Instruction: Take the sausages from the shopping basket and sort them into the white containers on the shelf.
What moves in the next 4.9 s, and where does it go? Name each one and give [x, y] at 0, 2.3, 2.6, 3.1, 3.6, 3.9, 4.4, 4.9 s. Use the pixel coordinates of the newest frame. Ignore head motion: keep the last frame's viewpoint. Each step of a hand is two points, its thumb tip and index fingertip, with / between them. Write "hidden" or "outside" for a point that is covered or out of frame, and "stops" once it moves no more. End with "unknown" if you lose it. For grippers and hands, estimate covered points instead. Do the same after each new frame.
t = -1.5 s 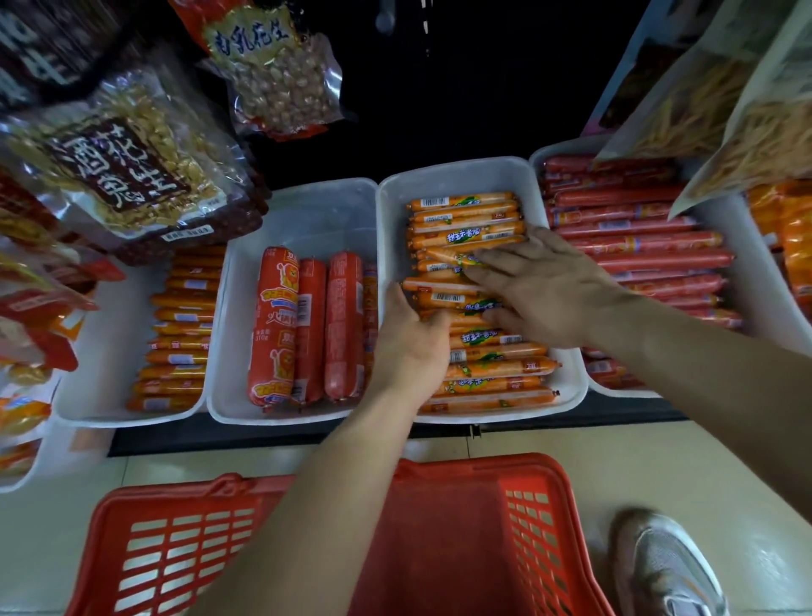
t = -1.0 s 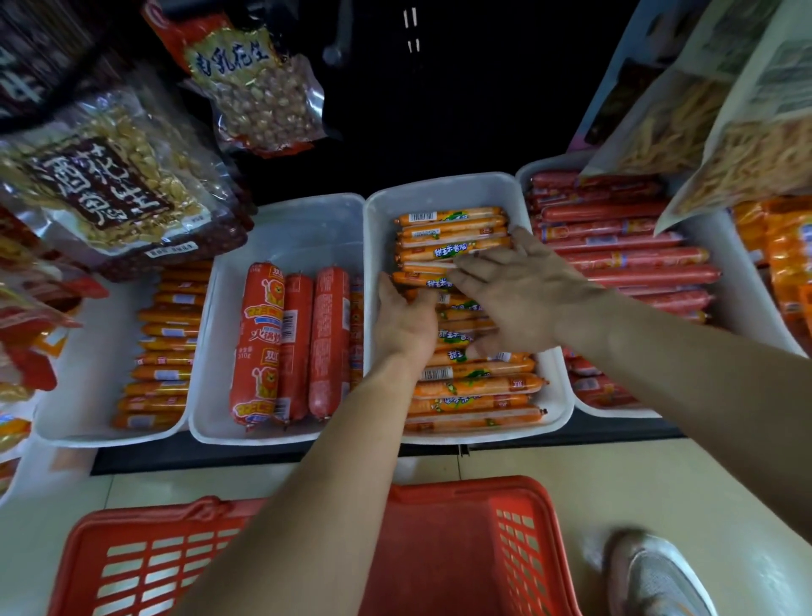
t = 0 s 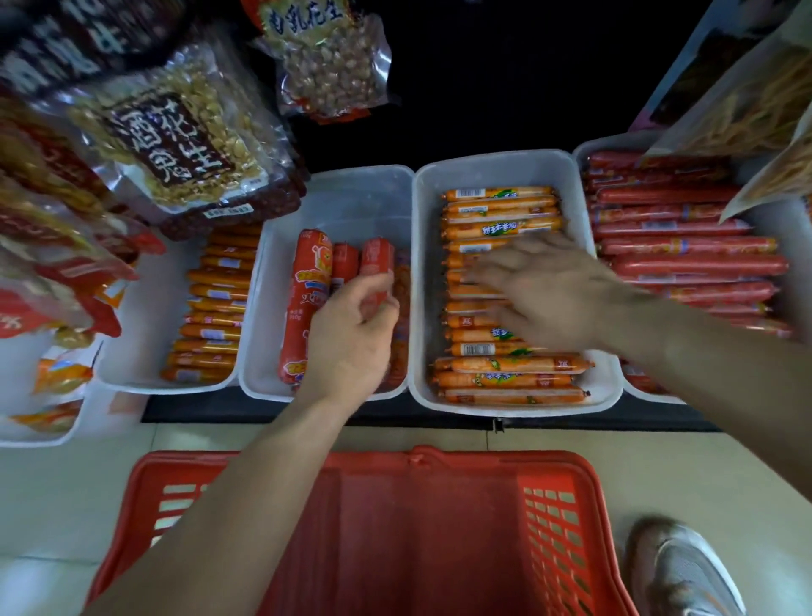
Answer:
left hand: [391, 297]/[397, 273] [524, 289]/[458, 267] [499, 272]/[455, 252] [468, 232]/[451, 213] [462, 214]/[443, 192] [457, 223]/[444, 212] [477, 277]/[466, 260] [468, 312]/[467, 273]
right hand: [486, 309]/[463, 273] [539, 333]/[531, 250] [516, 321]/[508, 241] [498, 280]/[509, 210] [496, 252]/[500, 195] [505, 233]/[496, 178] [507, 240]/[506, 186] [496, 375]/[481, 298]

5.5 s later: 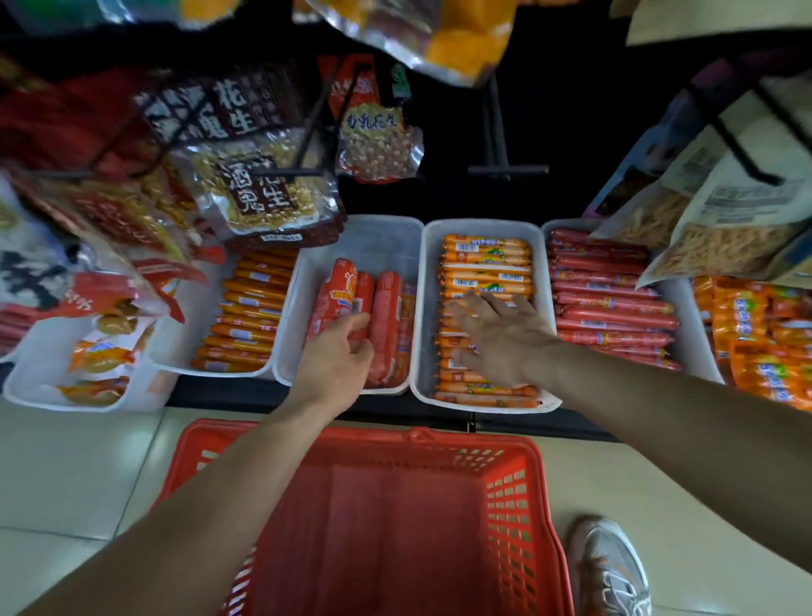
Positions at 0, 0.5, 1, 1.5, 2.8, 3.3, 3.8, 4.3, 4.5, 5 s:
thick red sausage: [335, 305] [337, 318] [301, 316] [296, 316] [307, 326] stops
thick red sausage: [362, 305] [354, 323] [322, 326] [318, 326] [334, 336] [341, 336] [338, 335] [341, 327] stops
thick red sausage: [384, 326] [383, 323] [354, 328] [355, 325] [365, 339] [369, 338] [366, 336] [368, 336] stops
thick red sausage: [405, 333] [393, 325] [381, 318] [384, 318] [393, 336] [390, 335] [390, 335] [397, 336] [400, 336] [405, 338]
left hand: [363, 339]/[371, 314] [330, 365]/[351, 330] [285, 346]/[278, 322] [292, 348]/[302, 315] [297, 335]/[295, 307] [283, 329]/[285, 301] stops
right hand: [451, 348]/[449, 298] [362, 367]/[358, 317] [346, 365]/[344, 319] [329, 373]/[329, 323] [315, 307]/[328, 268] [299, 294]/[330, 277] [301, 293]/[323, 272] [340, 293]/[368, 275] [337, 291]/[371, 277] [329, 288]/[351, 274]

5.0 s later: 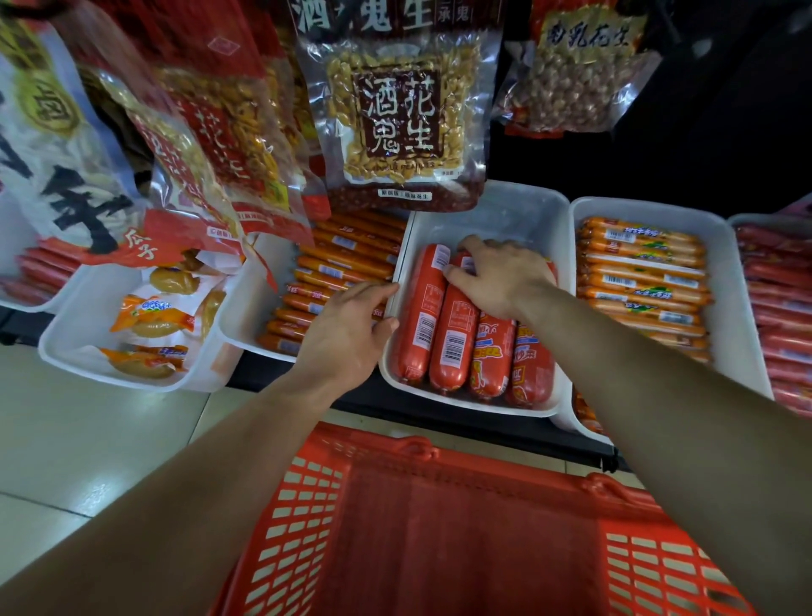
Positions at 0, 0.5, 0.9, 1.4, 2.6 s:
bunch of thin orange sausages: [642, 312] [642, 312] [642, 312] [642, 312] [666, 324]
left hand: [391, 316]/[391, 277] [436, 344]/[413, 296] [562, 419]/[523, 334] [550, 403]/[523, 334] [693, 383]/[658, 332]
right hand: [445, 265]/[464, 250] [503, 347]/[508, 283] [662, 446]/[684, 375] [655, 434]/[658, 375] [703, 410]/[684, 358]

